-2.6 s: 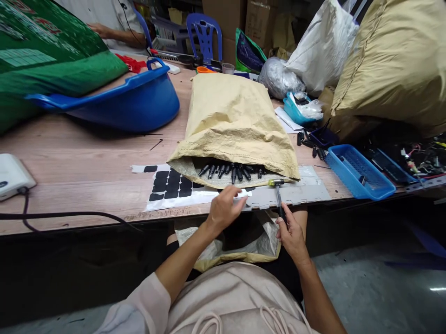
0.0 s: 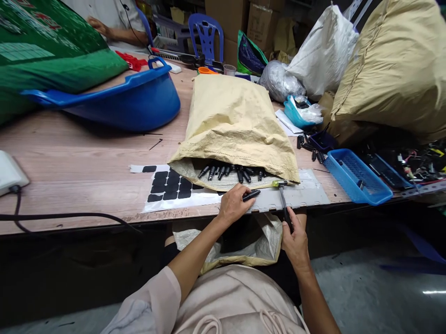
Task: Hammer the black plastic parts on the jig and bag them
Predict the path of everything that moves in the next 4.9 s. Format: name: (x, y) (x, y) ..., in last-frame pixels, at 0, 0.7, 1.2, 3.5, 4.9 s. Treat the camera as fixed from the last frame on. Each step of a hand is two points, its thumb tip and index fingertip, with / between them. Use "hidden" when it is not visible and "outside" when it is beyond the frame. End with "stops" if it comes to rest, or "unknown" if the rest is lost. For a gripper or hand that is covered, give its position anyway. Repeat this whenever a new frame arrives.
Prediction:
small mallet with yellow tip: (284, 204) (283, 201) (283, 202) hidden (270, 213)
black plastic part: hidden hidden (238, 175) (257, 194) hidden
left hand: (251, 199)/(250, 195) (235, 239)/(236, 233) (250, 181)/(238, 179) (254, 199)/(255, 195) (238, 236)/(239, 233)

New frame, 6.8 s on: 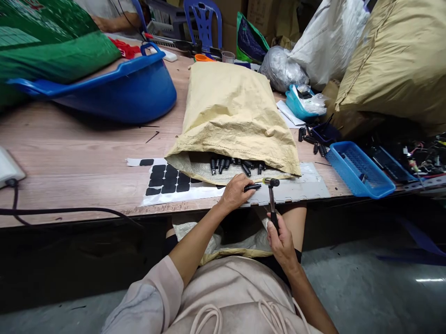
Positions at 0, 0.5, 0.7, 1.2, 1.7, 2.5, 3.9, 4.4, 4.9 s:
left hand: (253, 190)/(254, 187) (253, 189)/(254, 187) (252, 189)/(254, 188) (252, 190)/(254, 187) (255, 191)/(255, 189) (244, 215)/(245, 216) (255, 189)/(256, 186) stops

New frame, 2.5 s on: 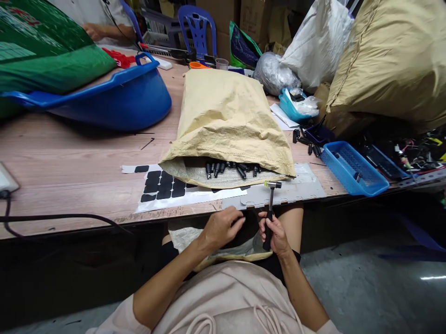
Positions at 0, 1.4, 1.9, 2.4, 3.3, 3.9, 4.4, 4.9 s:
black plastic part: hidden (251, 189) (251, 188) (251, 189) (243, 229) hidden hidden hidden
black plastic part: hidden hidden hidden hidden hidden (241, 172) (244, 186) (249, 188)
left hand: (241, 218)/(242, 219) (251, 192)/(252, 189) (251, 192)/(252, 188) (251, 192)/(252, 189) (242, 233)/(245, 228) (250, 178)/(241, 180) (241, 191)/(241, 188) (245, 193)/(246, 188)

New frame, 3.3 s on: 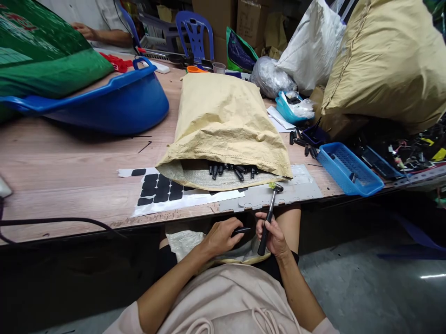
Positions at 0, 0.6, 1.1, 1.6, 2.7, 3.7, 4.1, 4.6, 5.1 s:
small mallet with yellow tip: (270, 215) (270, 215) (269, 215) (270, 214) (265, 209) (256, 213) (264, 208) (263, 209) (258, 210)
black plastic part: hidden (238, 173) (242, 187) (247, 190) (246, 191) (243, 192) stops
left hand: (240, 234)/(243, 230) (247, 180)/(239, 182) (239, 192)/(238, 190) (243, 195)/(243, 190) (243, 196)/(245, 190) (243, 196)/(245, 193) (240, 196)/(245, 190) (243, 196)/(245, 189) (243, 192)/(245, 190)
right hand: (265, 221)/(258, 216) (265, 222)/(257, 216) (264, 223)/(256, 217) (262, 222)/(260, 217) (263, 226)/(259, 216) (257, 227)/(253, 220) (262, 222)/(257, 219) (261, 222)/(256, 221) (259, 224)/(255, 216)

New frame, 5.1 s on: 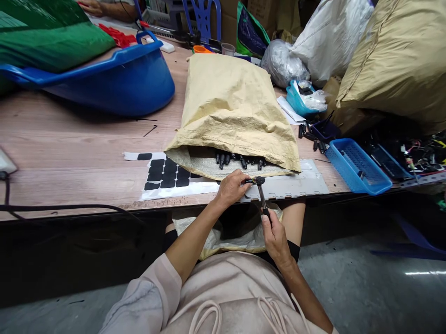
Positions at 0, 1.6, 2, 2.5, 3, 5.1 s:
small mallet with yellow tip: (263, 202) (266, 200) (260, 201) (275, 205) (278, 206) (269, 202)
black plastic part: (249, 181) (249, 181) (248, 181) (252, 181) (252, 212) hidden
left hand: (249, 184)/(251, 182) (250, 184)/(250, 182) (248, 184)/(249, 180) (247, 185)/(249, 180) (249, 214)/(247, 211) (249, 186)/(249, 182)
right hand: (264, 216)/(260, 208) (266, 214)/(261, 206) (261, 215)/(256, 207) (273, 211)/(266, 205) (276, 212)/(269, 202) (265, 219)/(264, 205)

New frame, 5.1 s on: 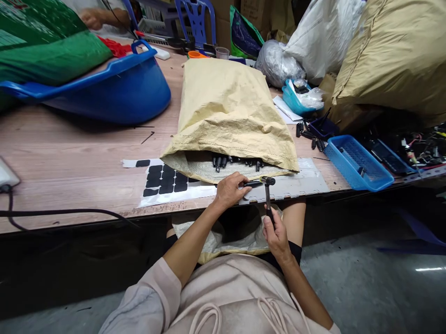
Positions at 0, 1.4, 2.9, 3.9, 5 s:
black plastic part: hidden hidden (219, 165) (249, 183) (252, 179)
left hand: (248, 187)/(248, 184) (250, 195)/(248, 193) (220, 171)/(220, 168) (249, 187)/(248, 184) (248, 179)/(248, 185)
right hand: (265, 220)/(264, 206) (273, 212)/(268, 204) (268, 214)/(262, 205) (267, 218)/(263, 206) (274, 214)/(266, 203)

